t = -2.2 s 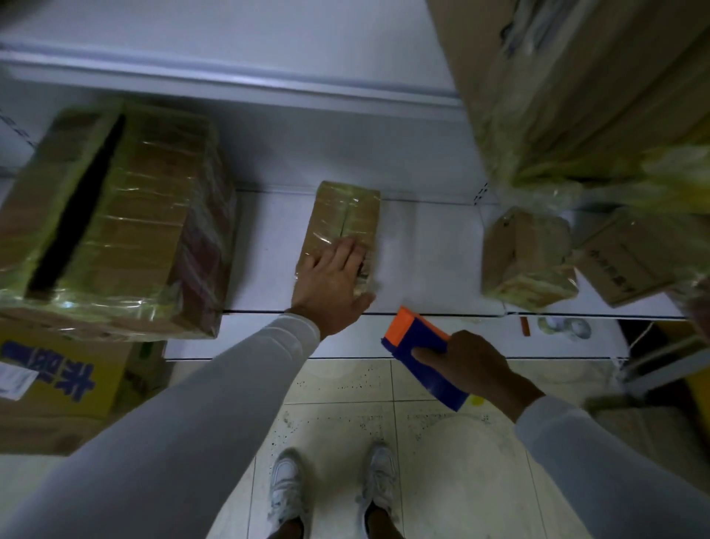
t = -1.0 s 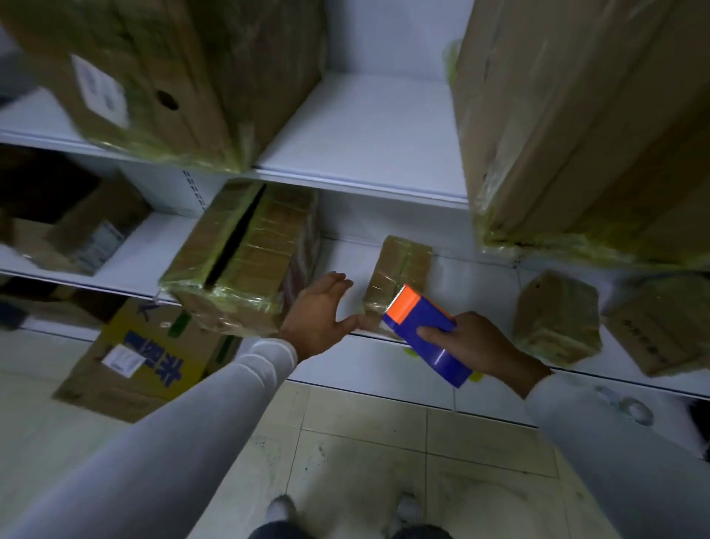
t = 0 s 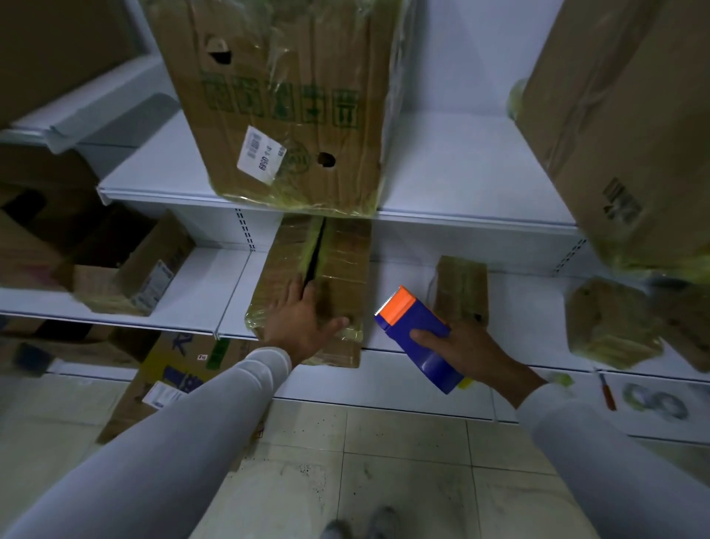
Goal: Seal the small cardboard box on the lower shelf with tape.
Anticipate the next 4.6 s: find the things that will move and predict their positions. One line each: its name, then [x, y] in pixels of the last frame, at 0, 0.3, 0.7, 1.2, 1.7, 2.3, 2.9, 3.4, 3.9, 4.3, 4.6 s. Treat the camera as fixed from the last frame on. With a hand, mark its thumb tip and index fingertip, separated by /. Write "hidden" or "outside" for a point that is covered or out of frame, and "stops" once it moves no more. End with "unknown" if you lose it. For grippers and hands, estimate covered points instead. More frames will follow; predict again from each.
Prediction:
blue and orange tape dispenser: [420, 339] [424, 341] [390, 350] [346, 382] [357, 359] [351, 338] [311, 291] [317, 245] [317, 258] stops
medium cardboard box with yellowish tape and red print: [313, 287] [313, 287] [302, 297] [311, 300] [304, 295] stops
left hand: [349, 317]/[318, 282] [365, 327]/[321, 287] [298, 357]/[291, 293] [243, 340]/[273, 280] [260, 322]/[277, 278] [308, 311]/[323, 309] [198, 262]/[201, 265] [199, 259]/[204, 263] [214, 259]/[210, 272] [230, 277]/[235, 277] [235, 251]/[231, 265]
right hand: [412, 335]/[418, 337] [415, 335]/[422, 340] [382, 343]/[393, 360] [339, 374]/[352, 396] [345, 352]/[366, 375] [347, 341]/[356, 341] [297, 291]/[316, 301] [298, 249]/[314, 242] [308, 257]/[317, 257] [305, 264]/[324, 266] [303, 265]/[322, 265]

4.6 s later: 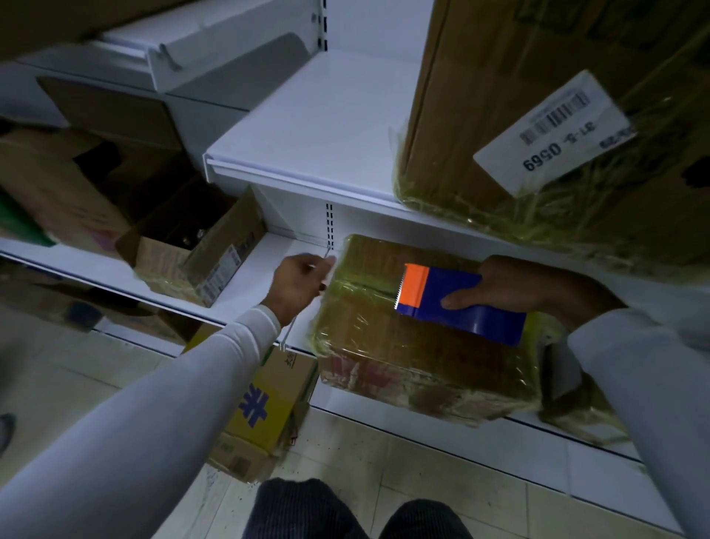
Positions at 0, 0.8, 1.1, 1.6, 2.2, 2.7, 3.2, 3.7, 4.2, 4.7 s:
blue and orange tape dispenser: [460, 302] [467, 309] [491, 307] [513, 322] [601, 370] [599, 377] [668, 410] [637, 417] [510, 448] [527, 492]
medium cardboard box with yellowish tape and red print: [425, 331] [431, 334] [433, 335] [433, 343] [435, 341] [433, 337] [447, 337] [429, 329] [366, 317] [358, 314]
left hand: [339, 260]/[327, 274] [386, 280]/[378, 253] [385, 283]/[378, 254] [389, 288]/[384, 260] [395, 292]/[386, 259] [496, 337]/[481, 303] [496, 334]/[499, 304] [540, 359]/[510, 304] [462, 365]/[461, 309] [447, 370]/[440, 303]
right hand: [440, 301]/[466, 306] [448, 305]/[474, 310] [476, 304]/[496, 312] [506, 319]/[507, 329] [616, 376]/[578, 375] [612, 384]/[575, 384] [660, 404]/[644, 410] [624, 404]/[621, 413] [491, 435]/[517, 448] [518, 480]/[549, 523]

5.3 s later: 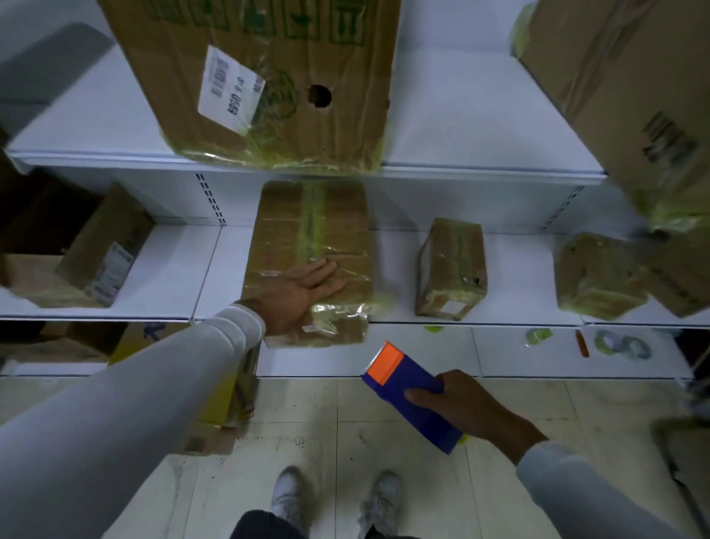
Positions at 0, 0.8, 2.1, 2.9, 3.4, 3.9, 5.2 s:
blue and orange tape dispenser: [413, 396] [335, 371] [369, 316] [368, 312] [377, 312] [452, 312] [403, 334]
left hand: [319, 321]/[346, 275] [285, 335]/[302, 326] [224, 311]/[234, 311] [259, 307]/[249, 263] [306, 305]/[316, 268] [320, 307]/[318, 268] [371, 300]/[363, 267]
right hand: [403, 392]/[428, 410] [329, 376]/[346, 379] [361, 312]/[380, 318] [354, 310]/[377, 318] [371, 312]/[389, 316] [440, 314]/[442, 311] [387, 330]/[403, 323]

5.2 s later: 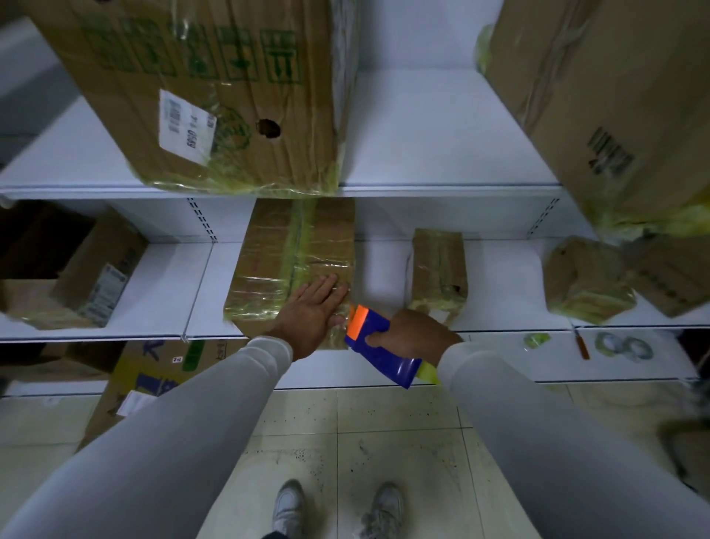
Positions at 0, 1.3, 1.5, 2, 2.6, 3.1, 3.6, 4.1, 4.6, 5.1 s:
blue and orange tape dispenser: [384, 346] [392, 371] [393, 368] [409, 358] [373, 364] [357, 376] [306, 376] [296, 375] [343, 334] [328, 330]
medium cardboard box with yellowish tape and red print: [293, 272] [278, 279] [251, 273] [250, 269] [294, 277] [303, 279] [295, 276] stops
left hand: [349, 313]/[344, 280] [229, 339]/[252, 292] [206, 301]/[217, 269] [347, 285]/[319, 249] [270, 328]/[284, 298] [254, 337]/[271, 299] [263, 337]/[280, 324] [251, 345]/[255, 357] [223, 328]/[228, 337] [239, 323]/[230, 321]
right hand: [366, 342]/[384, 334] [383, 364]/[409, 387] [384, 361]/[408, 384] [396, 350]/[420, 373] [362, 371]/[377, 372] [349, 384]/[373, 387] [296, 392]/[318, 379] [287, 396]/[298, 372] [335, 343]/[357, 342] [303, 338]/[336, 336]

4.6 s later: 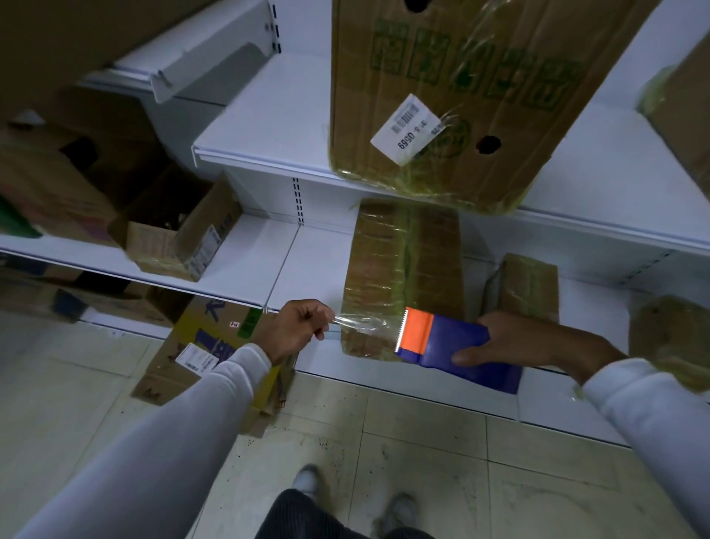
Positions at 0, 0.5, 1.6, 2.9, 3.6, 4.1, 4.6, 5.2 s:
blue and orange tape dispenser: [458, 348] [446, 340] [437, 345] [560, 380] [490, 366] [525, 382] [536, 379] [559, 385]
medium cardboard box with yellowish tape and red print: [403, 280] [403, 280] [406, 274] [417, 276] [422, 275] [414, 277] [411, 277] [404, 284]
left hand: [329, 312]/[333, 322] [339, 311]/[327, 306] [377, 317]/[387, 288] [452, 330]/[453, 301] [469, 333]/[458, 297] [475, 336]/[459, 290] [468, 328]/[458, 281] [485, 331]/[473, 285]
right hand: [450, 354]/[471, 359] [430, 344]/[443, 347] [415, 345]/[430, 343] [550, 387]/[554, 386] [477, 361]/[496, 361] [509, 370]/[529, 385] [523, 371]/[539, 383] [548, 380]/[559, 396]

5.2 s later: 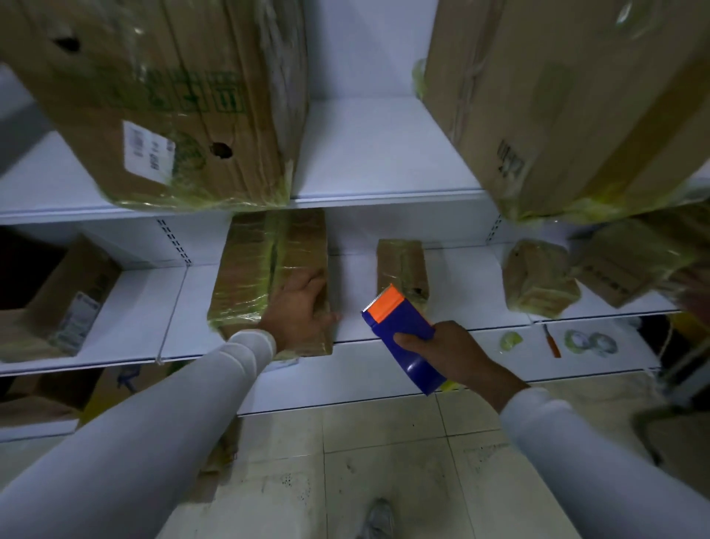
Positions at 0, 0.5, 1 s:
blue and orange tape dispenser: [406, 339] [376, 295] [383, 135]
left hand: [339, 312]/[327, 275] [271, 301]/[269, 244] [228, 199]/[215, 127]
right hand: [395, 337]/[411, 348] [360, 293]/[394, 318] [363, 128]/[411, 157]

